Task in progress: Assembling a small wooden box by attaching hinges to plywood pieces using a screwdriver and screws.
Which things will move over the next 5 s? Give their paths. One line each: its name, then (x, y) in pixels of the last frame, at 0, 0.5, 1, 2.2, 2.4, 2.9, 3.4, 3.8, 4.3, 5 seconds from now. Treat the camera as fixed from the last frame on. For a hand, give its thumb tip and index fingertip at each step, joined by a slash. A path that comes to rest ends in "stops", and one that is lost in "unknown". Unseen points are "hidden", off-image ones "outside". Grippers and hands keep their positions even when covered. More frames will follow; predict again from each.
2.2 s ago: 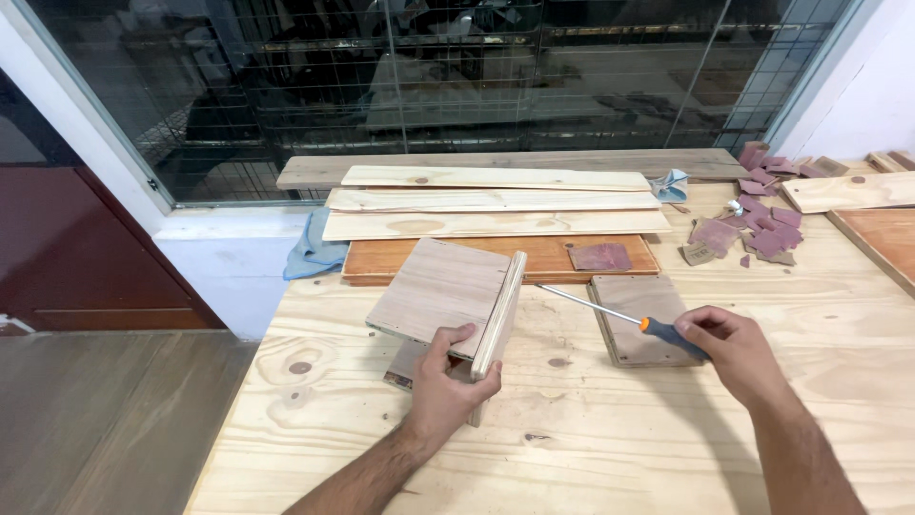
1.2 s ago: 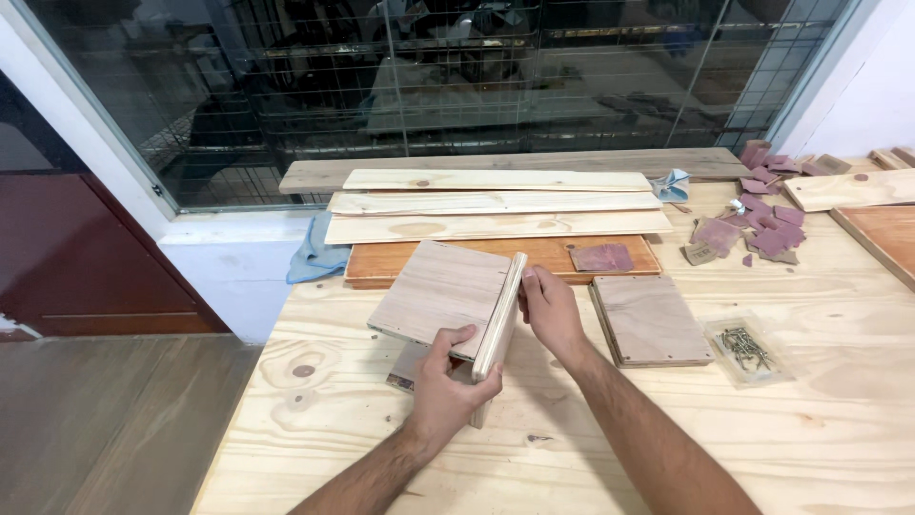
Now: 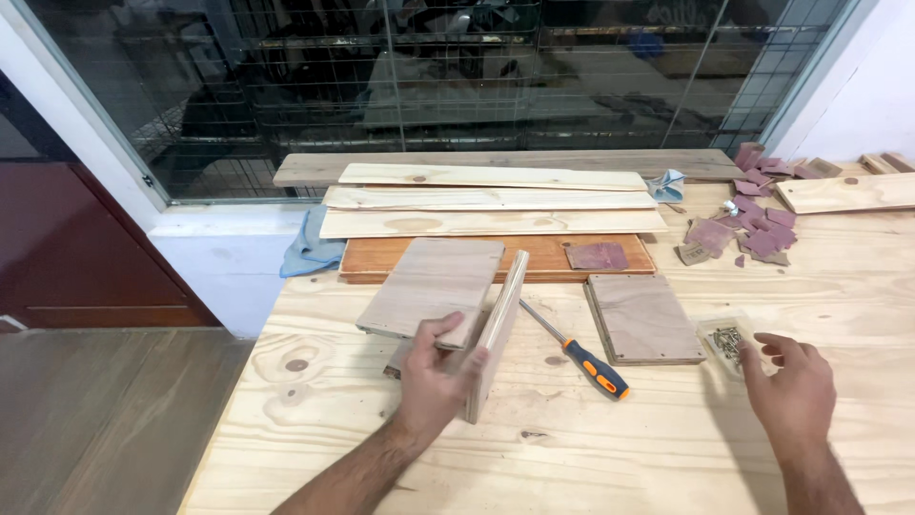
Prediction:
orange and gray screwdriver: (570, 348) (570, 348) (570, 348) (570, 348) (570, 348) (570, 348) (570, 348) (570, 348) (567, 346) (607, 319)
square plywood panel: (433, 290) (576, 373) (659, 318) (650, 307) stops
L-shaped plywood assembly: (486, 339) (450, 334) (484, 330) (546, 323) (543, 334) (530, 324) (489, 296) (474, 297) (440, 287) (449, 285)
left hand: (486, 355)/(461, 325) (493, 390)/(503, 397) (495, 353)/(480, 329) (472, 406)/(517, 387) (501, 445)/(523, 367) (536, 460)/(530, 336) (517, 391)/(497, 339) (522, 365)/(501, 306) (484, 341)/(463, 300) (487, 337)/(469, 296)
right hand: (742, 346)/(758, 341) (726, 376)/(649, 346) (701, 343)/(703, 347) (606, 338)/(556, 341) (592, 350)/(555, 337) (564, 358)/(577, 312) (522, 364)/(525, 319) (535, 383)/(523, 323) (593, 385)/(603, 360) (692, 317)/(693, 312)

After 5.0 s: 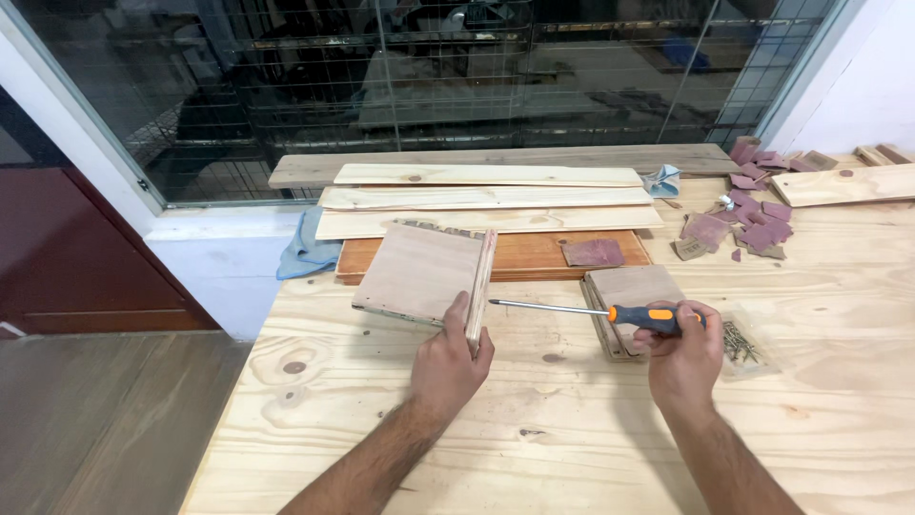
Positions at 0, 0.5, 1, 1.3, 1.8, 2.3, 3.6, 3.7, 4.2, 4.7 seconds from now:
orange and gray screwdriver: (603, 313) (597, 316) (596, 317) (594, 317) (598, 318) (606, 326) stops
left hand: (484, 334)/(465, 293) (484, 332)/(462, 295) (480, 331)/(461, 297) (478, 330)/(458, 298) (485, 339)/(462, 296) (490, 331)/(484, 305) stops
right hand: (688, 310)/(689, 305) (680, 311)/(681, 306) (681, 312)/(681, 306) (679, 313)/(681, 306) (685, 319)/(687, 310) (691, 323)/(690, 319) (699, 327)/(697, 322) (699, 326)/(698, 322) (699, 327)/(699, 323) (704, 315)/(674, 325)

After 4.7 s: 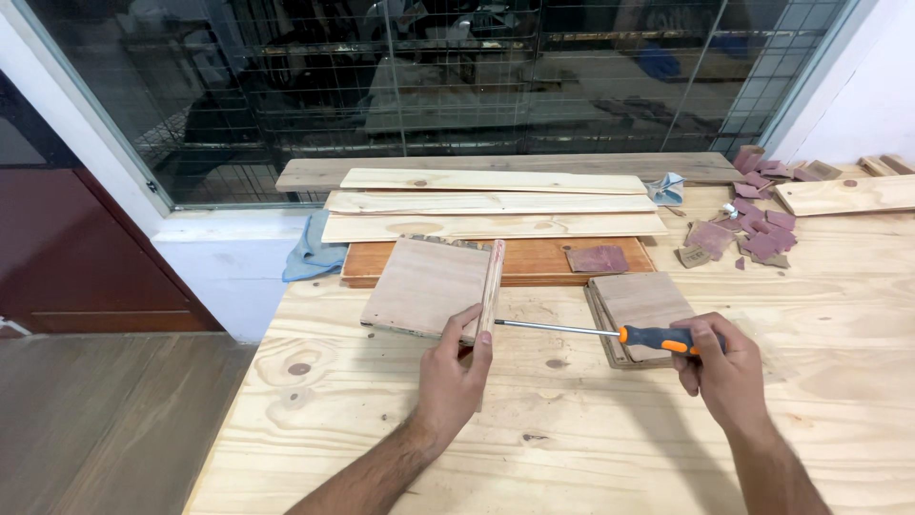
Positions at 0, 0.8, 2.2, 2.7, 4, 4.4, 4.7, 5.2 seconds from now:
orange and gray screwdriver: (613, 333) (610, 336) (621, 334) (624, 335) (612, 330) (559, 360) (587, 364) (587, 364)
right hand: (707, 323)/(677, 332) (699, 328)/(670, 333) (709, 328)/(689, 314) (711, 353)/(705, 307) (670, 344)/(671, 330) (577, 384)/(576, 364) (522, 321)/(513, 350) (587, 330)/(585, 327)

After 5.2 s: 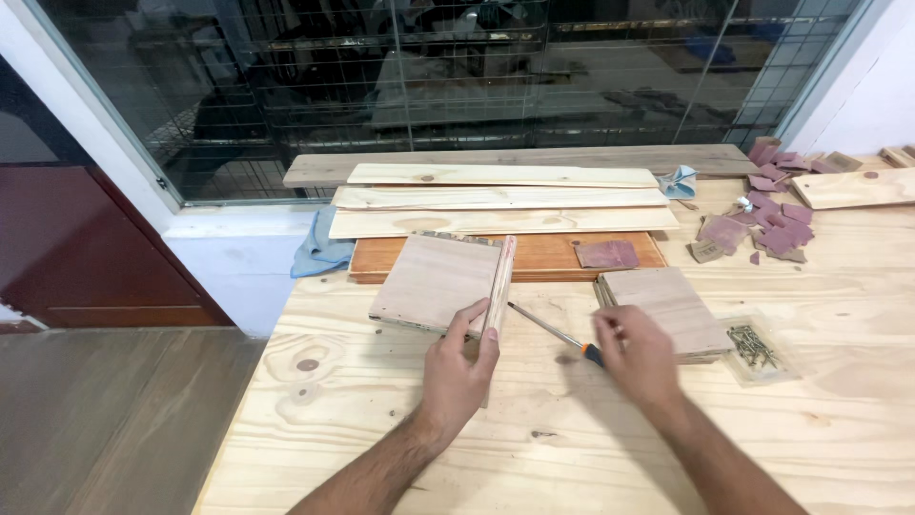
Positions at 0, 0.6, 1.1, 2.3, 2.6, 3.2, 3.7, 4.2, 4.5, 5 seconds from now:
orange and gray screwdriver: (583, 348) (587, 348) (610, 317) (631, 265) (629, 267) (614, 266) (615, 263) (620, 263) stops
right hand: (596, 326)/(593, 323) (633, 365)/(647, 357) (642, 319)/(648, 309) (708, 257)/(716, 257) (706, 258)/(715, 258) (702, 252)/(680, 257) (687, 277)/(692, 255) (697, 276)/(700, 247) (706, 261)/(706, 246) (710, 259)/(702, 244)

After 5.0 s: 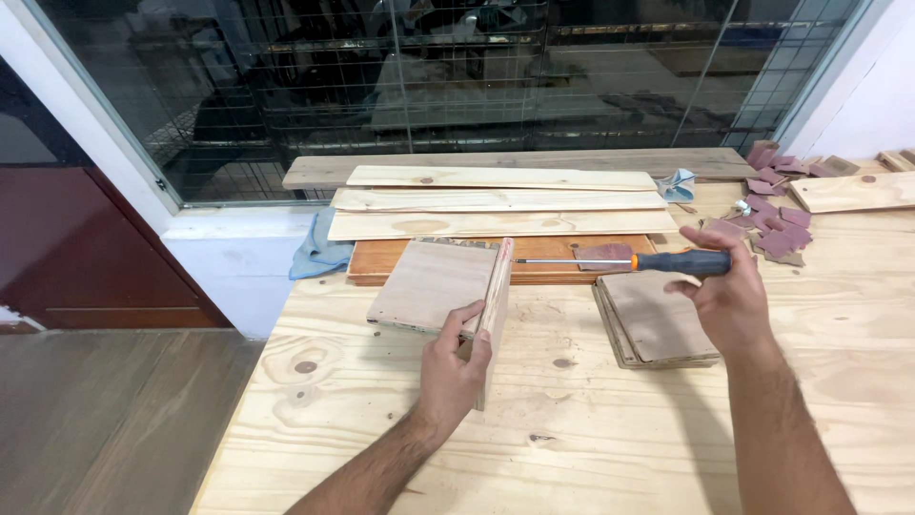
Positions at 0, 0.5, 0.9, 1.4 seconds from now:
right hand: (710, 260)/(703, 245) (693, 269)/(696, 246) (697, 269)/(694, 256) (699, 258)/(706, 256)

